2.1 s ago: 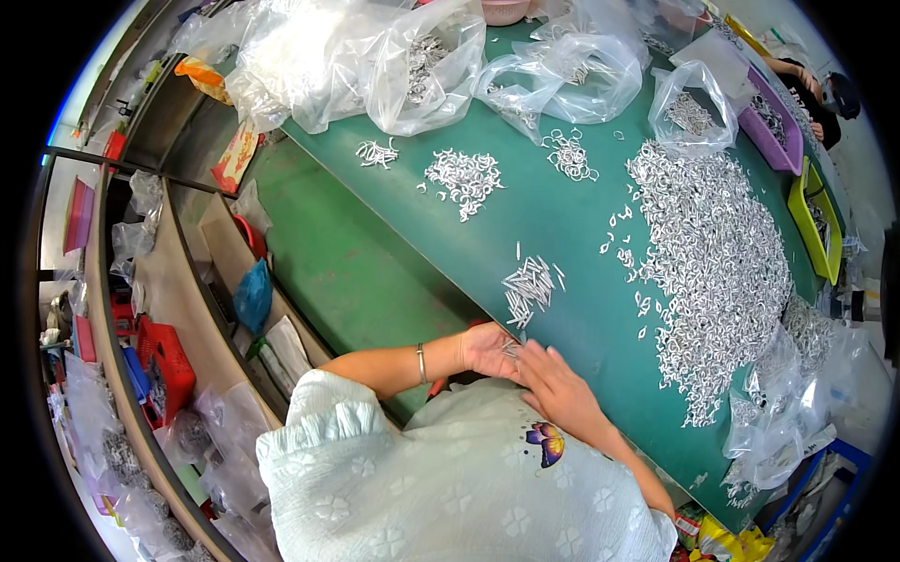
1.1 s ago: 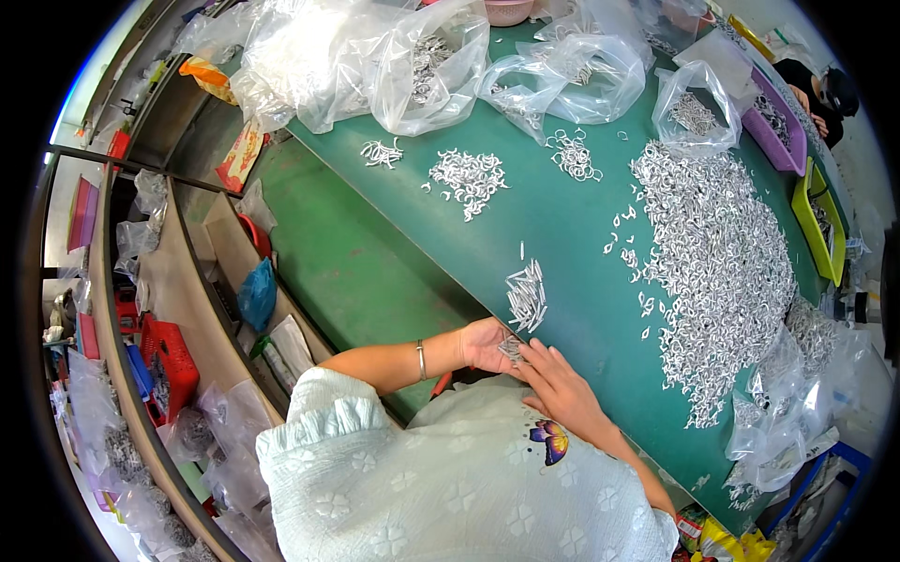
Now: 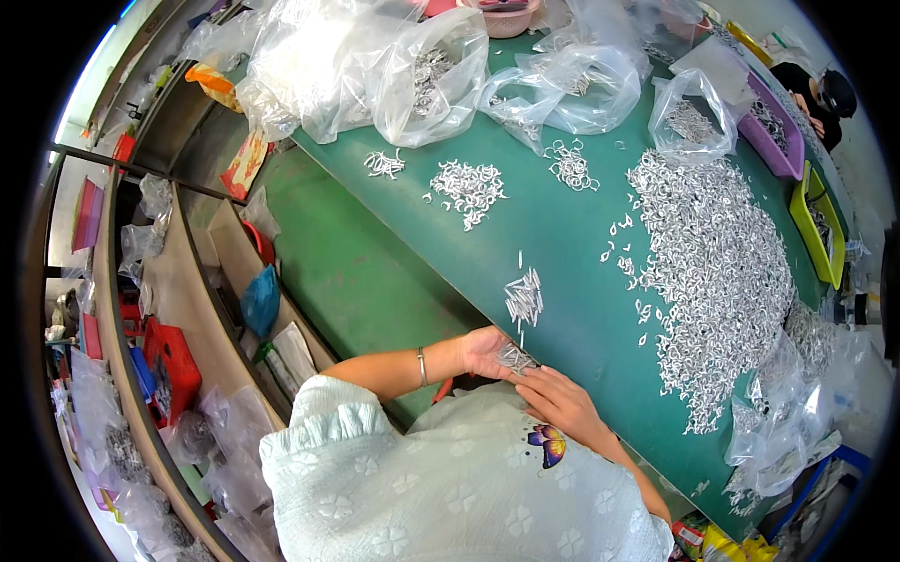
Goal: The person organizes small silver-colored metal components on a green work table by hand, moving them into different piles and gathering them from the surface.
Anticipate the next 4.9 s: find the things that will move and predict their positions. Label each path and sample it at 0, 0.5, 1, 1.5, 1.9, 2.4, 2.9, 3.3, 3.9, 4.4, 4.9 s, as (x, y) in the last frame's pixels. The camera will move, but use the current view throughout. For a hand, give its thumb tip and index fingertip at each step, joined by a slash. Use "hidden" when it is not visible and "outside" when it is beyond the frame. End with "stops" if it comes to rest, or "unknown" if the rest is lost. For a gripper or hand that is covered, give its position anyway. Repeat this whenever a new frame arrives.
bunch of straight silver pins: (515, 358) (502, 339) (580, 82) hidden hidden hidden hidden hidden hidden hidden hidden
bunch of straight silver pins: (523, 298) (523, 298) (523, 298) (523, 298) (520, 299) (494, 329) (504, 348) (488, 351) (563, 110) hidden hidden
left hand: (524, 329)/(543, 348) (507, 315)/(536, 320) (573, 74)/(571, 71) (506, 222)/(537, 224) (513, 335)/(537, 370) (509, 309)/(532, 334) (516, 329)/(526, 348) (512, 326)/(506, 349) (565, 96)/(575, 92) (578, 50)/(570, 41) (594, 161)/(612, 152)
right hand: (525, 413)/(519, 386) (564, 379)/(560, 369) (556, 376)/(556, 365) (567, 369)/(565, 356) (506, 300)/(505, 256) (500, 386)/(493, 342) (543, 368)/(534, 349) (657, 544)/(645, 388) (720, 522)/(728, 441) (778, 415)/(767, 354) (649, 392)/(640, 382)

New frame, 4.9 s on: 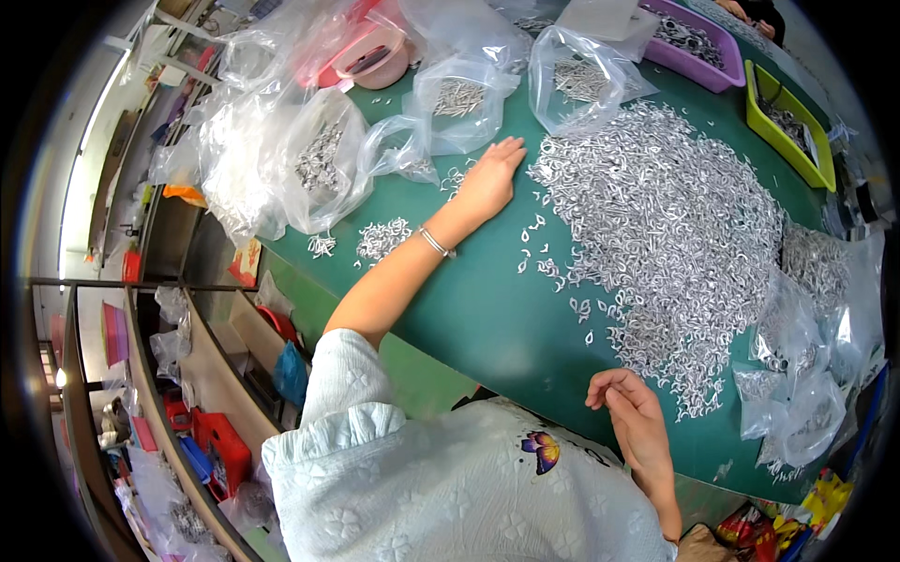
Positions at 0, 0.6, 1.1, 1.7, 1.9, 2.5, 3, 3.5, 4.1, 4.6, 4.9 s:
left hand: (507, 167)/(522, 150) (576, 314)/(610, 286) (580, 331)/(613, 317) (569, 331)/(609, 320) (608, 410)/(650, 391) (590, 352)/(630, 345) (597, 346)/(629, 337) (588, 360)/(614, 343) (603, 404)/(639, 392) (598, 406)/(628, 389) (602, 400)/(620, 386)
right hand: (606, 392)/(594, 383) (619, 371)/(656, 338) (614, 407)/(628, 381) (581, 393)/(602, 357) (680, 397)/(710, 378) (662, 370)/(681, 344) (626, 403)/(644, 373) (658, 412)/(678, 385) (646, 420)/(662, 394) (646, 434)/(661, 411) (636, 423)/(651, 399)

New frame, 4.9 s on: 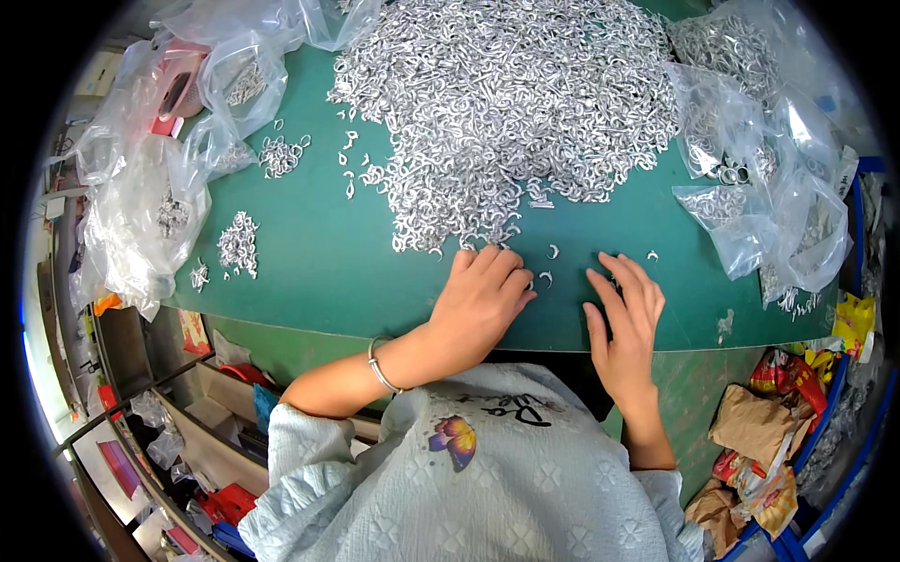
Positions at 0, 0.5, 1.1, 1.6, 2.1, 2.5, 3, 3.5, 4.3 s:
small curved silver piece: hidden hidden hidden hidden hidden hidden (590, 297) (564, 305) (565, 316)
left hand: (525, 299)/(535, 274) (515, 318)/(548, 286) (507, 322)/(537, 288) (498, 328)/(516, 307) (483, 318)/(498, 300) (497, 310)/(512, 290) (502, 320)/(514, 290) (546, 311)/(554, 300) (551, 322)/(553, 312)
right hand: (582, 311)/(585, 274) (623, 323)/(633, 283) (551, 346)/(560, 287) (585, 250)/(606, 187) (588, 311)/(590, 265) (585, 284)/(587, 251) (587, 303)/(580, 284) (563, 314)/(562, 294) (569, 318)/(564, 301)

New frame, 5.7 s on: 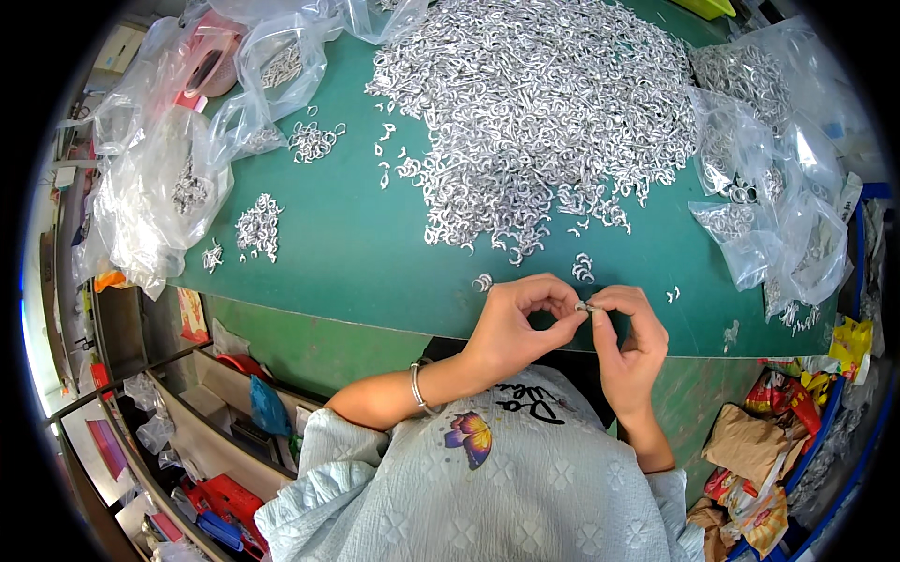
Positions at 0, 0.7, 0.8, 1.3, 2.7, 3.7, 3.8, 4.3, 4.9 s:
left hand: (576, 319)/(580, 306) (516, 222)/(512, 213) (506, 216)/(502, 211) (498, 214)/(496, 202) (555, 325)/(590, 287) (540, 239)/(554, 211) (546, 238)/(557, 214) (555, 222)/(558, 211) (549, 230)/(548, 220)
right hand: (596, 310)/(599, 302) (621, 282)/(632, 263) (587, 281)/(595, 267) (578, 273)/(584, 256) (613, 263)/(607, 240) (596, 276)/(600, 232) (603, 273)/(610, 229) (601, 263)/(607, 235) (587, 254)/(585, 224)

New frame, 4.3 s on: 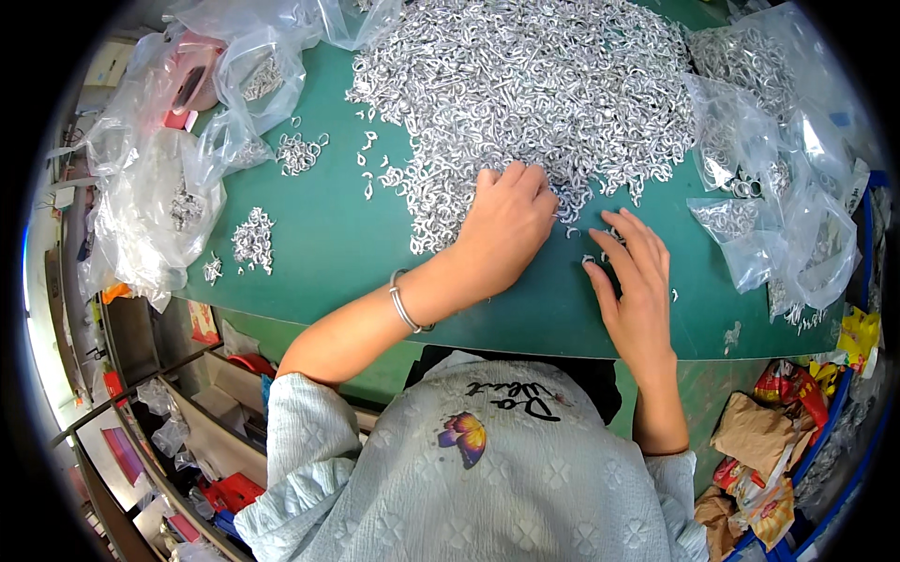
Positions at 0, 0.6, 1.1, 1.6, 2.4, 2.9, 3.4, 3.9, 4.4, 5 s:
pair of straight silver pins: hidden hidden hidden hidden hidden (338, 250) (332, 255) (316, 257) stops
left hand: (544, 223)/(547, 212) (539, 232)/(537, 222) (528, 228)/(536, 216) (533, 224)/(540, 211) (492, 237)/(490, 226) (343, 254)/(335, 255) (354, 252)/(344, 240) (486, 256)/(513, 227) (527, 273)/(568, 253) (556, 289)/(600, 260)
right hand: (592, 265)/(598, 236) (579, 256)/(576, 225) (588, 257)/(590, 230) unknown

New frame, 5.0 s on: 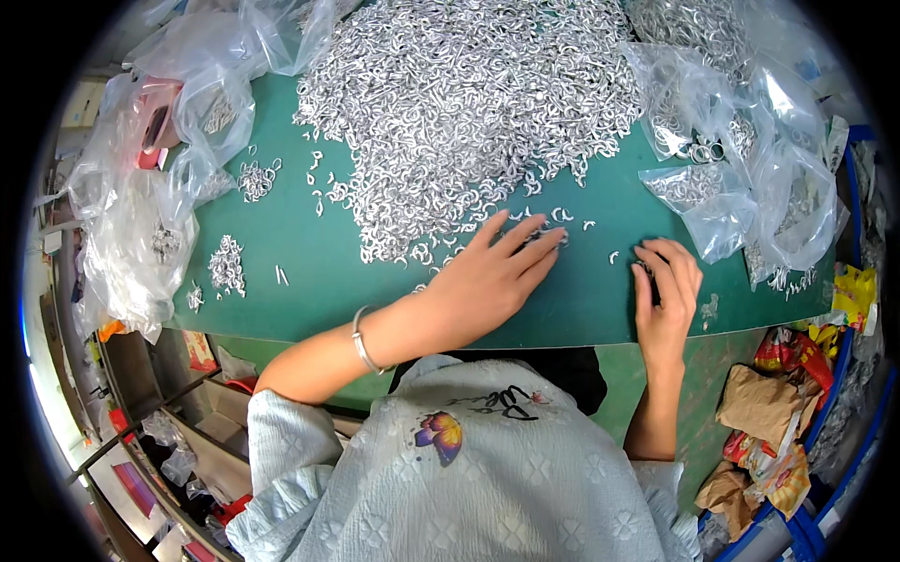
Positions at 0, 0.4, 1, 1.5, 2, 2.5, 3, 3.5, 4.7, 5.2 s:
left hand: (511, 281)/(553, 246) (509, 308)/(543, 274) (498, 312)/(522, 286) (435, 306)/(431, 277) (445, 321)/(440, 296) (479, 337)/(464, 287) (491, 335)/(495, 314) (479, 331)/(479, 299) (486, 329)/(500, 303) (492, 314)/(507, 278)
right hand: (631, 267)/(634, 252) (589, 290)/(588, 249) (568, 320)/(562, 272) (561, 334)/(563, 267) (546, 362)/(548, 298) (506, 359)/(505, 298) (539, 319)/(531, 269) (516, 338)/(513, 279) (531, 333)/(524, 279) (541, 318)/(536, 266)

